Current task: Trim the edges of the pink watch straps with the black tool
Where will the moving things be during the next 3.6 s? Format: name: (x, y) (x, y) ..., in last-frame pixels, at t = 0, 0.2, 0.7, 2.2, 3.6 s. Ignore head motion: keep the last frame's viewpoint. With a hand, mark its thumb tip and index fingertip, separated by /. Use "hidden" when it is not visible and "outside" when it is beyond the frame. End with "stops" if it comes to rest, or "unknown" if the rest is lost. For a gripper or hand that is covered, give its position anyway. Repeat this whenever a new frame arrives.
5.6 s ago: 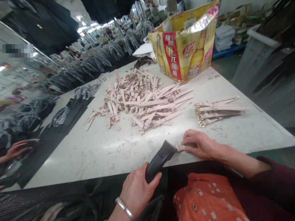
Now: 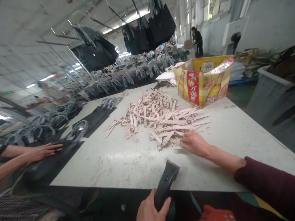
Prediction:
black electric trimmer: (166, 182) (167, 184) (175, 183) (179, 176) (175, 171)
pink buckled strap: (180, 143) (187, 164) (193, 166) (194, 166) (197, 164)
left hand: (164, 198)/(160, 194) (166, 200)/(163, 198) (174, 200)/(168, 200) (177, 190)/(171, 192) (174, 184)/(168, 187)
right hand: (182, 145)/(186, 147) (190, 163)/(193, 165) (198, 169)/(193, 166) (191, 159)/(191, 161) (202, 167)/(198, 164)

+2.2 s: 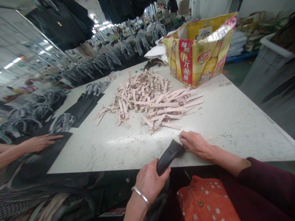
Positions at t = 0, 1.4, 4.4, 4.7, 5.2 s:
black electric trimmer: (169, 156) (166, 152) (163, 150) (164, 159) (169, 159)
pink buckled strap: (184, 146) (189, 144) (186, 148) (187, 156) (190, 152)
left hand: (167, 168)/(162, 170) (164, 163)/(159, 166) (159, 164)/(158, 166) (162, 173)/(157, 175) (167, 173)/(161, 174)
right hand: (181, 140)/(181, 142) (191, 146)/(188, 144) (191, 146)/(188, 149) (193, 152)/(190, 155) (191, 152)/(192, 154)

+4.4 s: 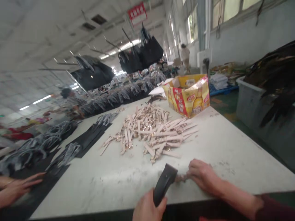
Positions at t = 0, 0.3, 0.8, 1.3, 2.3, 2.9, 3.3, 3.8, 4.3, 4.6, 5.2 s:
black electric trimmer: (165, 183) (166, 194) (171, 194) (169, 199) (170, 188) (172, 189) (156, 196) (159, 201) (164, 196) (166, 195) (163, 198)
pink buckled strap: (185, 177) (186, 187) (189, 182) (188, 182) (191, 176) (185, 172) (206, 138) (213, 135) stops
pink buckled strap: hidden hidden hidden hidden hidden hidden hidden (169, 155) (194, 169) (185, 170) (192, 175)
left hand: (161, 200)/(159, 204) (163, 212)/(159, 216) (169, 212)/(163, 215) (167, 216)/(161, 219) (169, 204)/(165, 207) (170, 205)/(166, 210) (155, 212)/(153, 217) (158, 220)/outside (163, 215)/(160, 218) (165, 213)/(161, 217) (162, 214)/(159, 217)
right hand: (192, 177)/(190, 182) (195, 185)/(192, 189) (193, 184)/(194, 188) (193, 184)/(194, 187) (197, 181)/(193, 175) (189, 176)/(185, 172) (209, 140)/(207, 135) (174, 159)/(174, 159) (204, 171)/(197, 170) (185, 170)/(183, 168) (196, 174)/(193, 170)

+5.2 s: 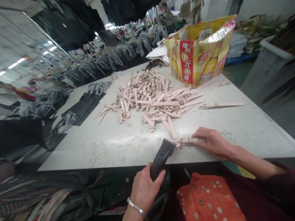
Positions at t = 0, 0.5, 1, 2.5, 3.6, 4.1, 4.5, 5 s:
black electric trimmer: (162, 158) (165, 163) (161, 163) (171, 158) (170, 156) (170, 150) (171, 154) (167, 152)
pink buckled strap: (191, 141) (186, 143) (182, 139) (189, 146) (191, 146) (192, 144) (193, 145) (190, 144)
left hand: (161, 170)/(158, 171) (162, 178)/(159, 179) (160, 177)/(157, 178) (169, 172)/(164, 174) (169, 168)/(163, 170) (169, 161)/(164, 164) (170, 166)/(164, 170) (167, 164)/(162, 166)
right hand: (196, 141)/(193, 138) (185, 144)/(182, 142) (183, 140)/(179, 138) (187, 143)/(188, 144) (195, 148)/(186, 143) (197, 148)/(192, 143) (197, 147)/(194, 146) (196, 145)/(192, 145)

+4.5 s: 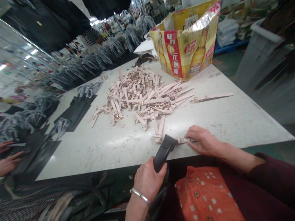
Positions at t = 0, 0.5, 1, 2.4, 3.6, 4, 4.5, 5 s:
black electric trimmer: (165, 152) (160, 150) (173, 150) (168, 153) (166, 156) (168, 153) (160, 147) (164, 148)
left hand: (164, 164)/(159, 168) (160, 162)/(156, 165) (170, 163)/(164, 165) (165, 166)/(161, 168) (164, 168)/(159, 170) (164, 165)/(159, 168) (161, 158)/(157, 162) (162, 160)/(158, 163)
right hand: (189, 142)/(187, 141) (187, 141)/(184, 141) (186, 138)/(186, 142) (184, 138)/(178, 142) (190, 142)/(184, 141) (190, 143)/(182, 136) (191, 142)/(182, 134) (187, 140)/(186, 139)

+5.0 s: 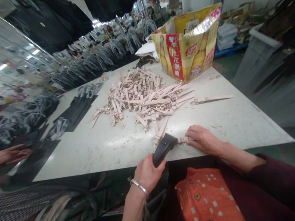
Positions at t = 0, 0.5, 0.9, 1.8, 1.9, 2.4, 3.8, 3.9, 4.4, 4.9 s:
black electric trimmer: (164, 149) (165, 149) (165, 149) (146, 163) (147, 163) (150, 162) (167, 149) (167, 149) (168, 147) (169, 147)
pink buckled strap: (184, 139) (185, 140) (183, 139) (208, 110) stops
pink buckled strap: (163, 128) (163, 128) (163, 128) (163, 128) (159, 137) (169, 138) (183, 140) (183, 140) (186, 140) (187, 139)
left hand: (162, 161)/(158, 164) (163, 162)/(160, 164) (164, 162)/(160, 164) (146, 175)/(144, 180) (147, 175)/(145, 180) (150, 176)/(148, 179) (164, 162)/(160, 164) (164, 162)/(159, 164) (166, 159)/(161, 161) (166, 160)/(161, 161)
right hand: (188, 141)/(187, 140) (188, 142)/(188, 138) (188, 141)/(188, 138) (177, 128)/(171, 123) (167, 135)/(160, 133) (174, 138)/(170, 138) (188, 143)/(182, 143) (188, 143)/(182, 143) (191, 142)/(184, 140) (192, 141)/(187, 140)

